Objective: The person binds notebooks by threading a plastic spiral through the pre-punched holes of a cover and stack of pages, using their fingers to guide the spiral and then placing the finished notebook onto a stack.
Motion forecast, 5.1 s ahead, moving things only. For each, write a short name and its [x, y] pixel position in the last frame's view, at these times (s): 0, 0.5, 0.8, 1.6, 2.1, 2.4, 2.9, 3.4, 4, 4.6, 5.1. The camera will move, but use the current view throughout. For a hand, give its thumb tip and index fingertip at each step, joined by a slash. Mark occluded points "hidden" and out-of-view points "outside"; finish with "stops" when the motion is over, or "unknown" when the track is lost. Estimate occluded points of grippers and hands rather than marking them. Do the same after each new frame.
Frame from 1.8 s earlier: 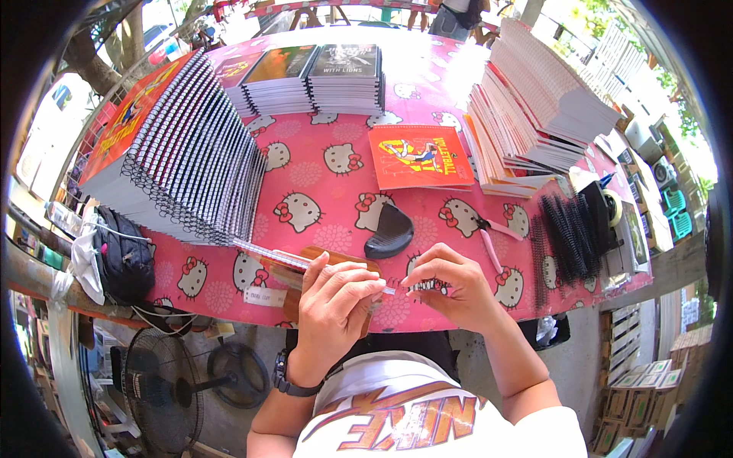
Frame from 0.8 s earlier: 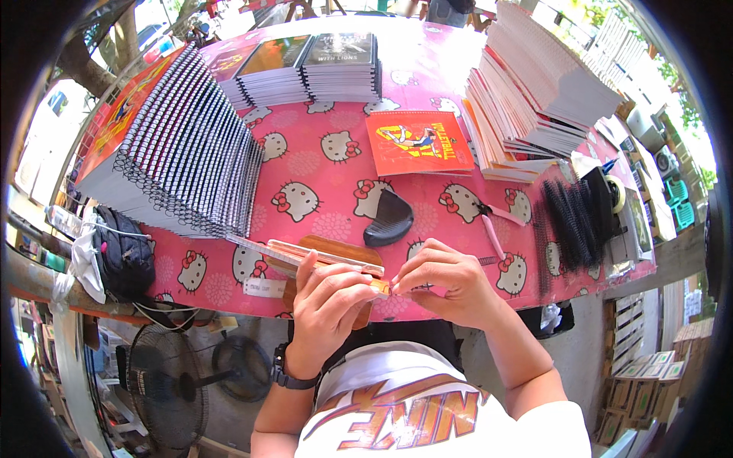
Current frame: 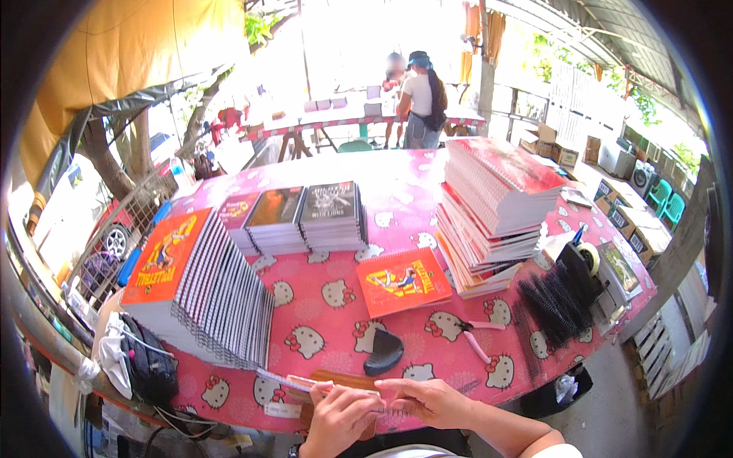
orange volleyball notebook: [314, 389] [311, 385] [310, 382] [305, 388] [309, 385] [317, 386] [323, 386] [318, 386] [336, 391] [340, 391] [333, 385]
black curved rubber pad: [384, 352] [382, 353] [377, 355] [376, 359] [413, 377] [405, 390] [395, 383] [388, 378] [394, 390] [367, 364] [363, 365]
black plastic spiral coil: [415, 406] [437, 405] hidden hidden [405, 405] [425, 401] [427, 393] [436, 393] [438, 394] [395, 389] [367, 387]
left hand: [381, 412]/[379, 403] [383, 408]/[383, 398] [383, 405]/[380, 395] [378, 405]/[380, 398] [368, 402]/[361, 389] [367, 398]/[356, 391] [368, 394]/[355, 385] [372, 400]/[370, 392] [359, 397]/[346, 389] [359, 394]/[338, 375] [308, 382]/[277, 359]
right hand: [398, 405]/[379, 379] [378, 379]/[381, 342] [372, 379]/[379, 343] [375, 382]/[378, 346] [424, 383]/[397, 372] [417, 388]/[391, 378] [419, 378]/[389, 376] [422, 387]/[393, 382] [409, 389]/[376, 377] [379, 384]/[366, 366] [372, 374]/[354, 366]

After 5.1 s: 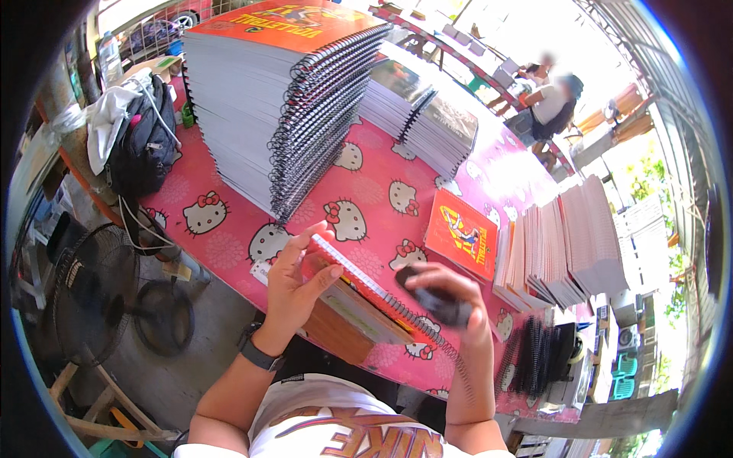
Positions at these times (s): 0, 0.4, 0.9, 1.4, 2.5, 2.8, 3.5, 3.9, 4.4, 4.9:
orange volleyball notebook: [369, 293] [374, 292] [373, 294] [384, 302] [422, 313] [418, 316] [417, 325] [421, 319] outside [300, 13]
black curved rubber pad: [435, 298] [409, 268] [409, 264] [401, 280] [388, 251] stops
black plastic spiral coil: [415, 321] [408, 311] [403, 306] [405, 313] [442, 293] [435, 293] [443, 313] [442, 294] hidden hidden
left hand: [342, 272]/[320, 223] [341, 264]/[329, 224] [340, 263]/[332, 228] [354, 272]/[351, 234] [420, 280]/[427, 266] [416, 285]/[423, 272] [418, 303]/[426, 289] [433, 295]/[435, 276] unknown
right hand: [448, 316]/[406, 287] [423, 285]/[400, 262] [435, 280]/[389, 257] [420, 289]/[382, 257] [432, 297]/[440, 279] [428, 302]/[438, 273] [419, 311]/[439, 297] [432, 298]/[442, 284] [607, 272]/[616, 223] [463, 253]/[471, 234]

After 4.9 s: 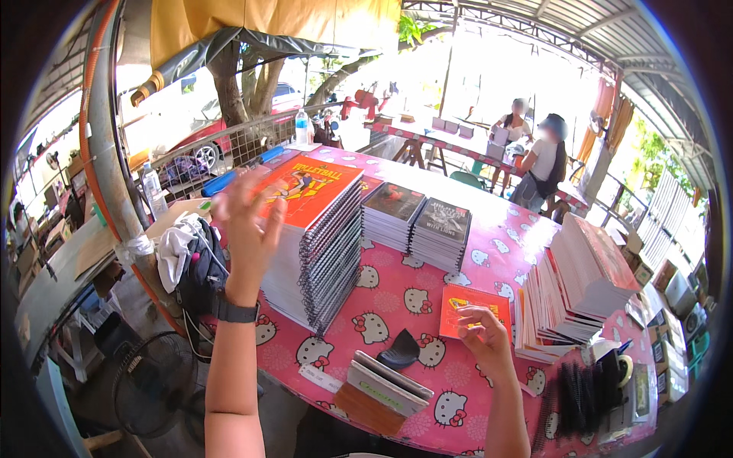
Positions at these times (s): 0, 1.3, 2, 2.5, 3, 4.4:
orange volleyball notebook: [475, 311] [422, 352] [424, 328] [404, 386] [361, 359] [369, 354]
left hand: [278, 202]/[270, 182] [386, 356]/[362, 318] [384, 336]/[381, 316] [360, 353]/[362, 333] [334, 347]/[335, 328] [444, 382]/[441, 363]
right hand: [457, 330]/[460, 313] [412, 406]/[397, 396] [422, 395]/[415, 384] [416, 420]/[425, 406] [400, 398]/[424, 369] [451, 386]/[451, 374]

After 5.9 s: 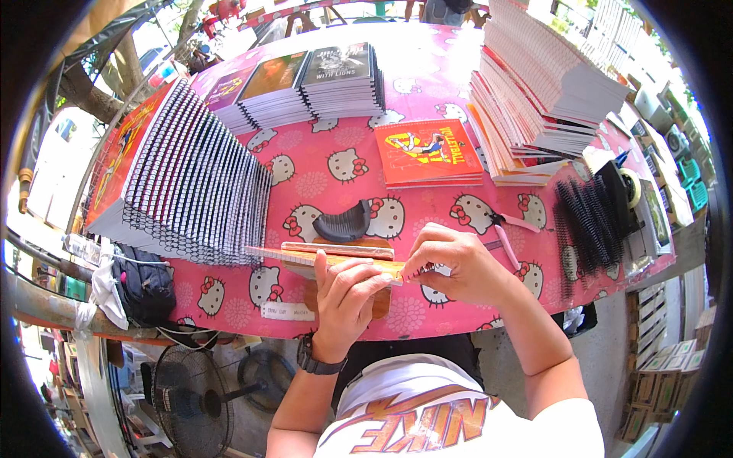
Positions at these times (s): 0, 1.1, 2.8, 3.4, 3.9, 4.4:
black curved rubber pad: [344, 222] [344, 222] [425, 246] [422, 269] [430, 265] [412, 262]
black plastic spiral coil: [429, 271] [471, 269] [447, 268] [456, 293] [460, 283] [445, 279]
left hand: [378, 280]/[387, 278] [407, 269]/[397, 258] [404, 266]/[398, 251] [370, 265]/[349, 253] [392, 267]/[367, 261] [374, 269]/[354, 259]
right hand: [417, 282]/[409, 273] outside [418, 260]/[440, 226] [450, 269]/[405, 264] [469, 270]/[423, 262] [436, 261]/[407, 260]

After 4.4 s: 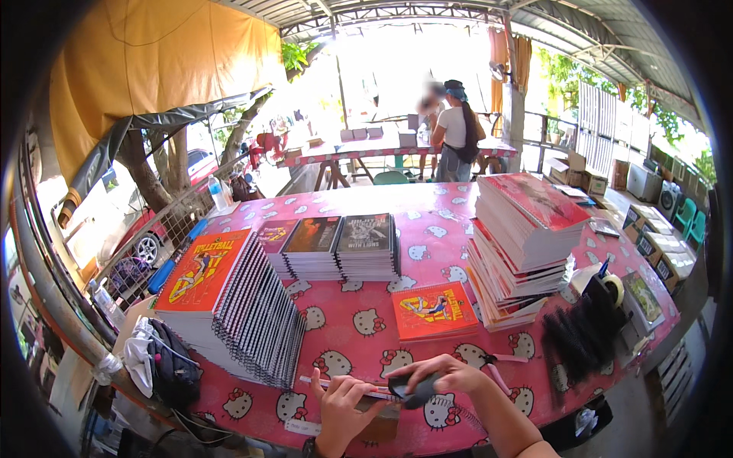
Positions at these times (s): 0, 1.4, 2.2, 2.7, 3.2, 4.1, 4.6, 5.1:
orange volleyball notebook: [349, 389] [356, 389] [351, 391] [354, 394] [348, 391] [355, 392] [362, 390] [373, 400]
black curved rubber pad: [413, 388] [425, 381] [398, 383] [393, 384] [387, 372] [352, 361] [363, 361] [361, 368]
black plastic spiral coil: [441, 404] [446, 407] [429, 404] [428, 404] [408, 398] [386, 389] stops
left hand: [386, 400]/[372, 391] [395, 398]/[388, 388] [375, 401]/[364, 392] [375, 403]/[353, 370] [349, 389]/[309, 358] [325, 377]/[317, 358] [324, 376]/[322, 359] [375, 387]/[372, 375]
right hand: [432, 391]/[412, 391] [416, 395]/[426, 369] [398, 383]/[394, 378] [399, 381]/[384, 376] [381, 379]/[371, 374] [356, 358]/[354, 358] [358, 366]/[359, 356] [390, 399]/[374, 371]

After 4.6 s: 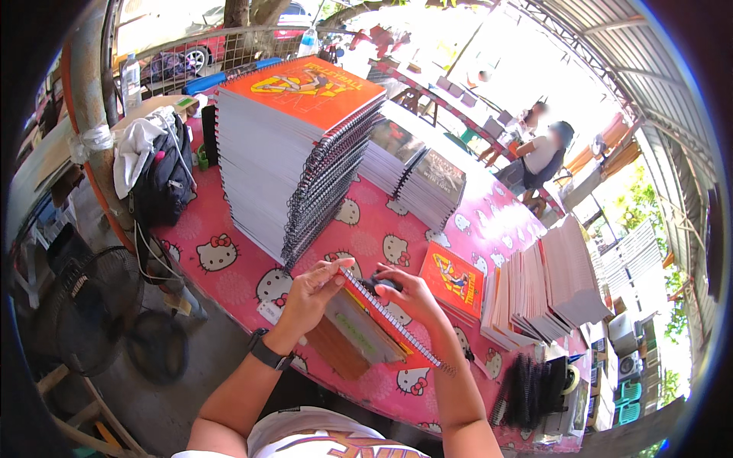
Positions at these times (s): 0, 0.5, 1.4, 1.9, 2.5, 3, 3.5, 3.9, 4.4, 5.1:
orange volleyball notebook: [387, 318] [418, 339] [426, 357] [426, 64] [309, 92] [306, 84] stops
orange volleyball notebook: [452, 278] [452, 278] [452, 278] [452, 278] [452, 278] [452, 278] [453, 281] [450, 278] [419, 307] [382, 313]
black plastic spiral coil: [396, 322] [425, 328] [426, 341] [456, 173] [351, 126] hidden hidden hidden hidden hidden
left hand: [343, 278]/[350, 259] [410, 324]/[417, 310] [415, 339]/[418, 322] [295, 126]/[277, 85] [224, 70]/[245, 78] [151, 237]/[159, 216] [360, 310]/[359, 276] [356, 287]/[372, 282] [341, 273]/[336, 240] [317, 264]/[323, 239]
right hand: [378, 288]/[376, 277] [415, 343]/[427, 308] [427, 339]/[433, 333] [535, 95]/[526, 78] [382, 90]/[374, 88] [426, 290]/[428, 279] [423, 294]/[424, 285] [428, 311]/[432, 299] [433, 346]/[448, 322] [392, 366]/[397, 350]

